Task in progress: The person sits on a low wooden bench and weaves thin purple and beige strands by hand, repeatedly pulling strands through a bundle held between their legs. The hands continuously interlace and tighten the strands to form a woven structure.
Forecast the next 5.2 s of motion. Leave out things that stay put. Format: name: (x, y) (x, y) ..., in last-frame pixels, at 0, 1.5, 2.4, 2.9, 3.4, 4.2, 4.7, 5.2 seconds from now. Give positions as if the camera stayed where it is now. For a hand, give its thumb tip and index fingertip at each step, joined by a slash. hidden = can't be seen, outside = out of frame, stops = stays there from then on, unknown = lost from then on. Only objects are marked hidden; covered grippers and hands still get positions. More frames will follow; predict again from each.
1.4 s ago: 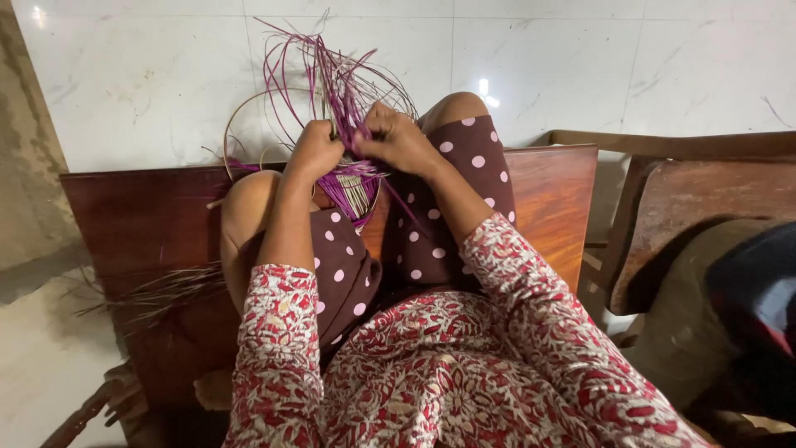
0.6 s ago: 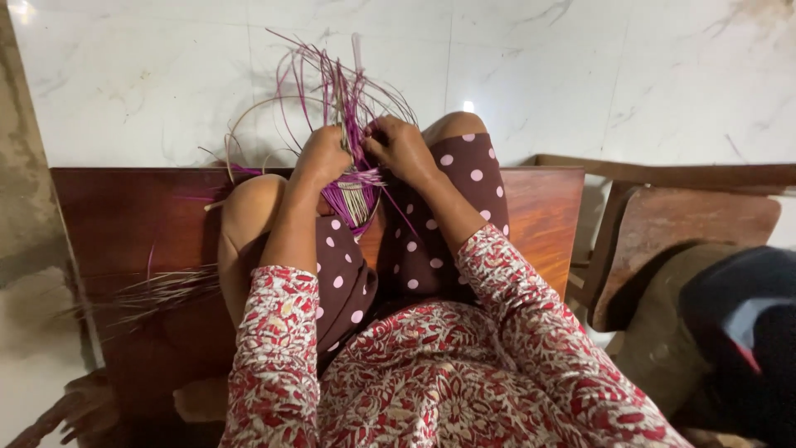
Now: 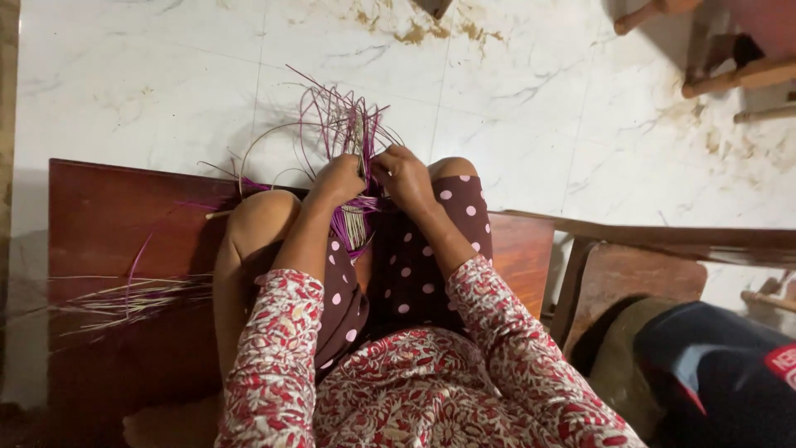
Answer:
left hand: (359, 181)/(362, 182) (372, 147)/(367, 140) (386, 50)/(381, 55) (236, 9)/(210, 30) (287, 72)/(276, 68) (333, 148)/(324, 153) (354, 165)/(350, 162) (366, 177)/(361, 181)
right hand: (371, 172)/(373, 167) (388, 204)/(390, 199) (465, 204)/(451, 203) (479, 315)/(474, 294) (476, 285)/(439, 279) (380, 184)/(373, 179) (376, 169)/(378, 184) (390, 181)/(392, 185)

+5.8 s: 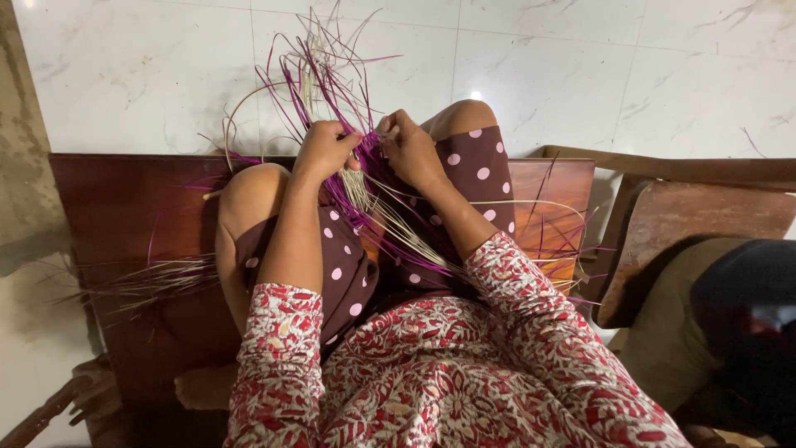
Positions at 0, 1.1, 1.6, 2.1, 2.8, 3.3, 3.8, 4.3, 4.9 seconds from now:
purple and beige woven strand bundle: (353, 178) (350, 178) (355, 179) (351, 177) (355, 175) (350, 167) (356, 167) (348, 165) (349, 162)
left hand: (358, 139)/(355, 143) (354, 137)/(356, 137) (364, 132)/(362, 144) (363, 134)/(349, 137) (359, 122)/(357, 123) (366, 172)/(364, 173) (358, 159)/(362, 137) (398, 184)/(384, 163) (255, 184)/(278, 205)
right hand: (388, 140)/(387, 132) (373, 137)/(373, 144) (366, 142)/(366, 143) (379, 138)/(373, 137) (380, 134)/(375, 129) (376, 127)/(372, 134) (363, 139)/(366, 136) (372, 142)/(370, 136) (382, 144)/(376, 139)

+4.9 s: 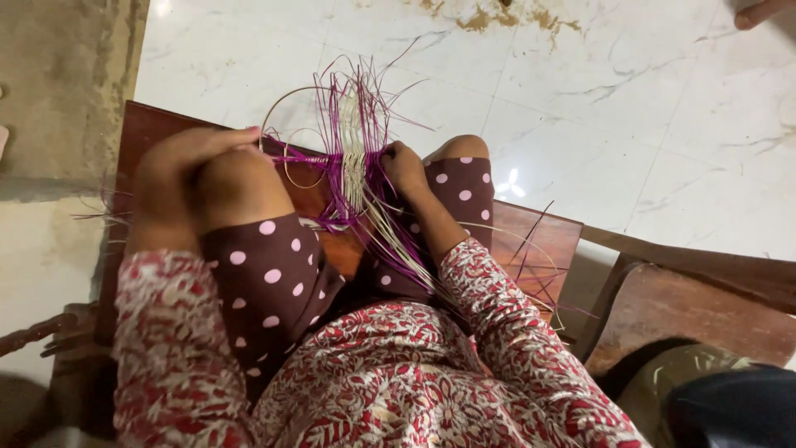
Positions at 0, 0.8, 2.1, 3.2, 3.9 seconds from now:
left hand: (258, 138)/(273, 166) (187, 165)/(199, 184) (318, 168)/(315, 159) (314, 154)/(317, 151) (137, 130)/(144, 135)

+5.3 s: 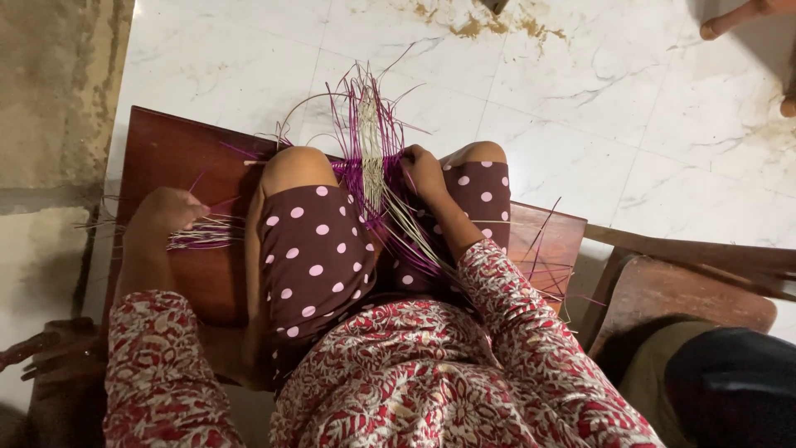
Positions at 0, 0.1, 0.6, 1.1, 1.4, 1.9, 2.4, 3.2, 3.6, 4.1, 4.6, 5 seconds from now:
left hand: (208, 209)/(200, 216) (210, 217)/(202, 220) (198, 203)/(194, 207) (332, 135)/(317, 126) (346, 128)/(345, 128) (365, 133)/(357, 127) (363, 31)/outside (408, 132)/(399, 148) (395, 143)/(390, 143) (402, 151)/(394, 148) (394, 147)/(390, 146) (403, 143)/(391, 148)
right hand: (403, 159)/(401, 156) (402, 159)/(400, 155) (399, 159)/(399, 155) (397, 158)/(399, 153) (397, 159)/(396, 152) (397, 157)/(398, 153) (397, 155)/(397, 155) (386, 133)/(395, 132) (405, 50)/(401, 45) (405, 157)/(399, 158) (403, 151)/(398, 153) (429, 133)/(429, 134)

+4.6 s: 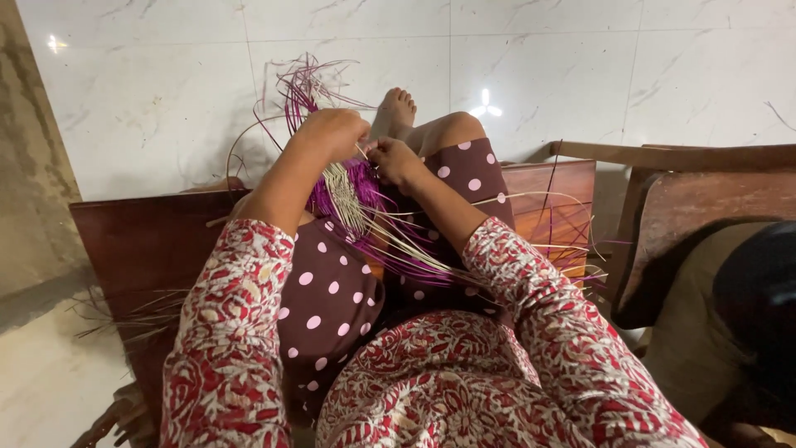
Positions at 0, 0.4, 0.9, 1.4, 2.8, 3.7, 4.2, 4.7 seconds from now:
right hand: (369, 152)/(366, 155) (390, 129)/(390, 130) (514, 88)/(508, 105) (658, 87)/(651, 107) (521, 65)/(525, 88) (369, 156)/(371, 161) (617, 0)/(607, 7) (364, 134)/(367, 147)

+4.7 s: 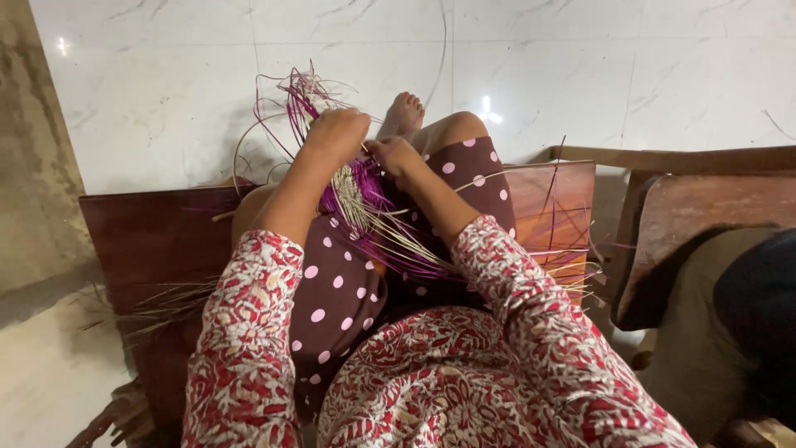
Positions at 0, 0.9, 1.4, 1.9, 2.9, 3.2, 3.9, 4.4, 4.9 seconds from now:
left hand: (357, 147)/(363, 143) (318, 178)/(317, 180) (305, 185)/(313, 190) (268, 183)/(276, 178) (281, 153)/(279, 157) (292, 164)/(295, 167) (292, 172)/(295, 176) (297, 165)/(297, 177) (299, 168)/(299, 176)
right hand: (365, 138)/(368, 151) (376, 136)/(379, 142) (370, 146)/(373, 145) (315, 184)/(314, 175) (307, 163)/(306, 163) (311, 164)/(309, 164) (302, 160)/(305, 159) (313, 157)/(315, 148) (315, 164)/(317, 158)

